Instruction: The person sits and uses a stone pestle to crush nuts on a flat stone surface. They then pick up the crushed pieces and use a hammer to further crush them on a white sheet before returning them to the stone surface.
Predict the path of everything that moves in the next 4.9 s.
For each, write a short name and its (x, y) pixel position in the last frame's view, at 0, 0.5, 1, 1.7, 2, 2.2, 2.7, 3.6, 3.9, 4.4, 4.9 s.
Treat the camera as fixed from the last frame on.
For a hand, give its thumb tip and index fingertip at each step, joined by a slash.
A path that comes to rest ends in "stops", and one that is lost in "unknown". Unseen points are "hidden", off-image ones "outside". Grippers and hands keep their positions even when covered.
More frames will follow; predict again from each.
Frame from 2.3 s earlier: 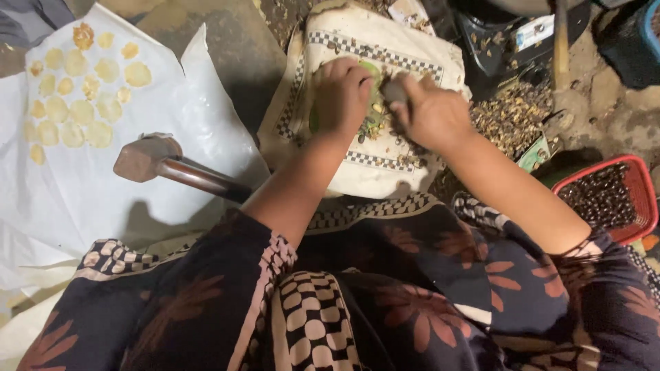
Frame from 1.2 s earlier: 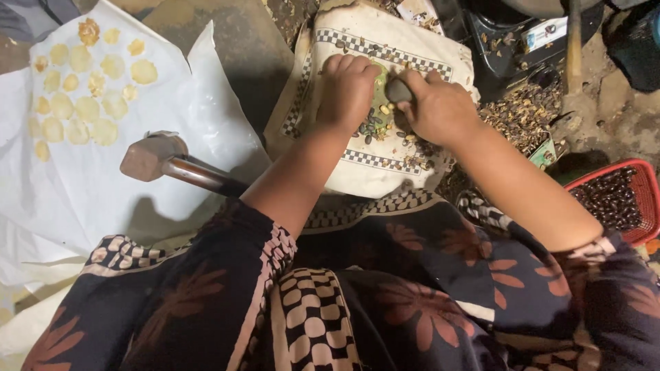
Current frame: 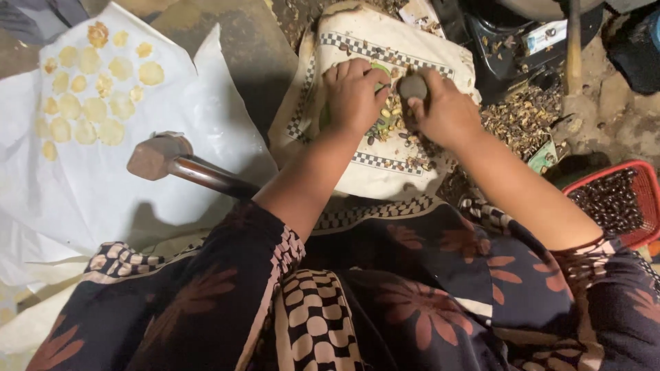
rounded grey stone pestle: (412, 88) (398, 71) (402, 70) (395, 72) (408, 68) (393, 77) (391, 67) (369, 81) (386, 71) (424, 76) (393, 67)
left hand: (388, 93)/(387, 82) (371, 95)/(369, 83) (377, 94)/(375, 79) (370, 94)/(370, 83) (361, 81)/(366, 85) (358, 78)/(367, 64) (373, 89)/(358, 81) (343, 93)/(349, 76) (345, 85)/(337, 92) (350, 91)/(354, 100) (357, 75)/(366, 51)
right hand: (412, 101)/(415, 73) (396, 85)/(401, 60) (400, 89)/(406, 59) (394, 90)/(403, 69) (405, 81)/(413, 62) (398, 101)/(398, 79) (396, 89)/(401, 59) (379, 93)/(370, 70) (393, 88)/(391, 68) (422, 94)/(429, 75) (401, 84)/(402, 53)

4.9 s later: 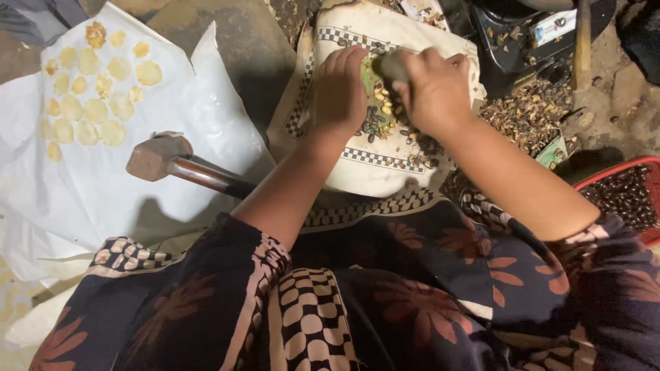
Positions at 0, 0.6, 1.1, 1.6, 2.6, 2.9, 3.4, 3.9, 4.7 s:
rounded grey stone pestle: (394, 67) (421, 65) (416, 61) (429, 64) (446, 81) stops
handful of pale nut kernels: (384, 101) (384, 101) (384, 101) (384, 101) (384, 101) (384, 101) (352, 82) (350, 87) (357, 97)
left hand: (357, 75)/(367, 51) (357, 92)/(366, 65) (355, 93)/(365, 66) (352, 92)/(363, 66) (368, 81)/(376, 92) (369, 79)/(385, 81) (356, 65)/(365, 79) (351, 70)/(357, 65) (365, 75)/(365, 91)
right hand: (402, 84)/(402, 52) (420, 59)/(442, 31) (411, 70)/(433, 39) (435, 88)/(438, 48) (417, 108)/(409, 115) (428, 115)/(419, 119) (407, 119)/(401, 109) (391, 91)/(389, 96) (399, 102)/(387, 96)

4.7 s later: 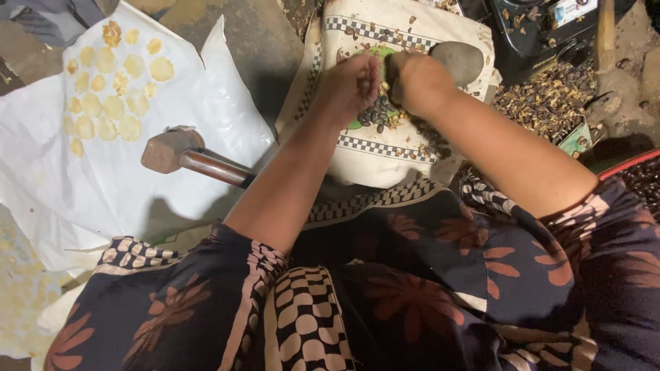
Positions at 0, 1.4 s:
handful of pale nut kernels: (364, 82) (408, 107)
left hand: (372, 59)/(372, 75) (398, 68)/(415, 81)
right hand: (408, 87)/(396, 81) (414, 63)/(391, 89)

